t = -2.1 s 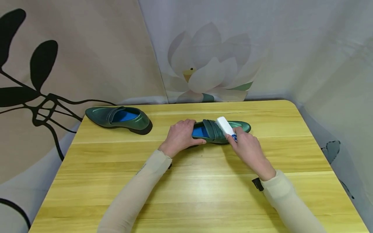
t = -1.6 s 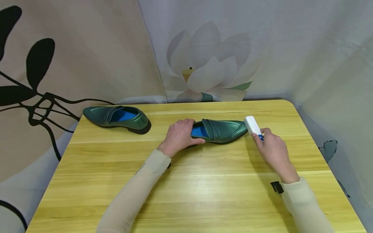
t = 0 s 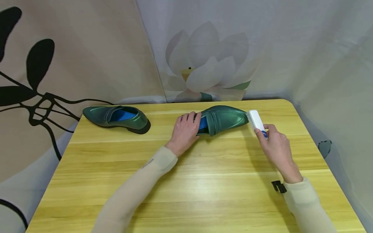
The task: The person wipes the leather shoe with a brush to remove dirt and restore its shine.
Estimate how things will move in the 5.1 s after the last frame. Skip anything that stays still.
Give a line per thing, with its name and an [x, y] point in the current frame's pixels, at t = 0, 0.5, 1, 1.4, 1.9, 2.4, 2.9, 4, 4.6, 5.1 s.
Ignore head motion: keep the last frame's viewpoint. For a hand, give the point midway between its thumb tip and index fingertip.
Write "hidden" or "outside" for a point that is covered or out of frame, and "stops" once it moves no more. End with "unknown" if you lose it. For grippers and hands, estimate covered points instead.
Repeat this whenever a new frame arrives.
green leather loafer: [214, 122] [213, 124] [216, 125] [216, 125] [215, 126] [216, 129] stops
white shoe brush with blue grip: [258, 124] [259, 123] [238, 122] [238, 122] [255, 125] [233, 120] [260, 131] [241, 123] [253, 125] [229, 122]
left hand: [196, 125] [198, 124] [196, 125] [193, 124] [191, 129] [191, 134] stops
right hand: [257, 128] [257, 127] [237, 125] [237, 126] [253, 128] [234, 124] [259, 134] [240, 127] [250, 129] [228, 125]

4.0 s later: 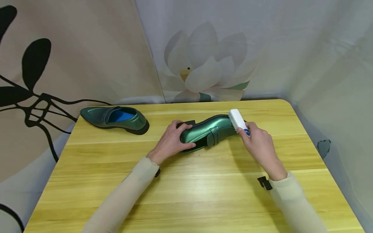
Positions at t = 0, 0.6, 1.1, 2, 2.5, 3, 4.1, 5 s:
white shoe brush with blue grip: [240, 123] [251, 125] [228, 123] [240, 126] [222, 133] [234, 129] [250, 129] [251, 127]
right hand: [239, 127] [249, 129] [228, 125] [238, 129] [222, 136] [233, 133] [249, 132] [249, 130]

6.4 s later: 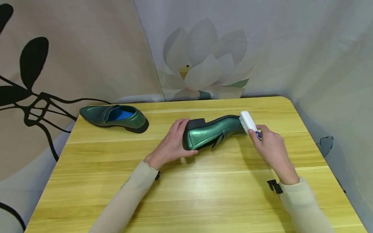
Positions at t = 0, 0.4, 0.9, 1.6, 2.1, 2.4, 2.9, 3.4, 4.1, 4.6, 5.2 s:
white shoe brush with blue grip: [251, 125] [227, 129] [216, 132] [219, 125] [215, 127] [211, 129] [227, 127] [214, 135] [217, 130] [235, 124] [252, 125]
right hand: [249, 129] [226, 133] [214, 136] [215, 128] [213, 130] [210, 131] [223, 131] [214, 138] [218, 132] [234, 127] [250, 129]

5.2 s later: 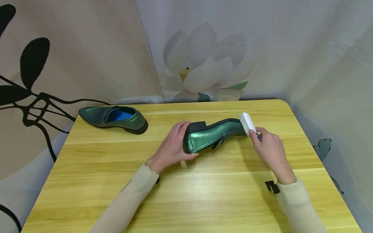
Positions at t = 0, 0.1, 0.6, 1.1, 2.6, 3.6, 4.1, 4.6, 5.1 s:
white shoe brush with blue grip: [251, 127] [254, 129] [249, 126] [212, 134] [218, 137] [209, 139] [234, 129] [246, 128] [231, 128]
right hand: [249, 130] [253, 132] [248, 130] [213, 138] [218, 141] [210, 141] [232, 132] [244, 131] [232, 131]

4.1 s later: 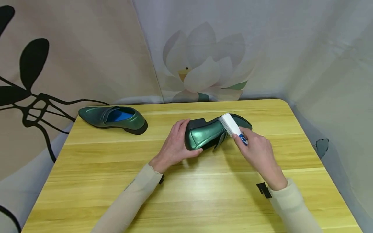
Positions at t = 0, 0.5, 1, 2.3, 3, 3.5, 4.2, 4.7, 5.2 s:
white shoe brush with blue grip: [234, 129] [246, 128] [231, 128] [207, 135] [236, 126] [250, 127] [251, 126] [206, 138] [227, 127]
right hand: [232, 132] [243, 131] [232, 130] [208, 138] [235, 129] [249, 130] [249, 129] [207, 141] [226, 130]

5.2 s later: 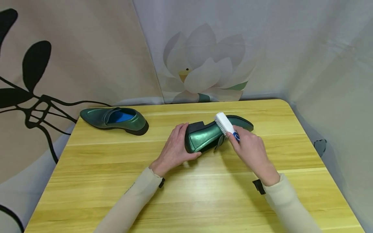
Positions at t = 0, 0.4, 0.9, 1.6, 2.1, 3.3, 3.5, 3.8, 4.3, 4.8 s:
green leather loafer: [217, 131] [216, 129] [216, 128] [216, 128] [216, 128] [216, 128] [215, 128] [215, 128] [212, 126] [207, 124]
white shoe brush with blue grip: [227, 127] [253, 125] [229, 124] [216, 130] [236, 121] [254, 121] [251, 120] [258, 123] [258, 119] [254, 119]
left hand: [191, 138] [191, 136] [191, 134] [191, 134] [190, 134] [189, 136] [189, 137] [188, 137] [188, 133] [183, 127]
right hand: [226, 130] [251, 129] [228, 128] [216, 134] [234, 124] [252, 124] [251, 123] [256, 126] [257, 122] [253, 122]

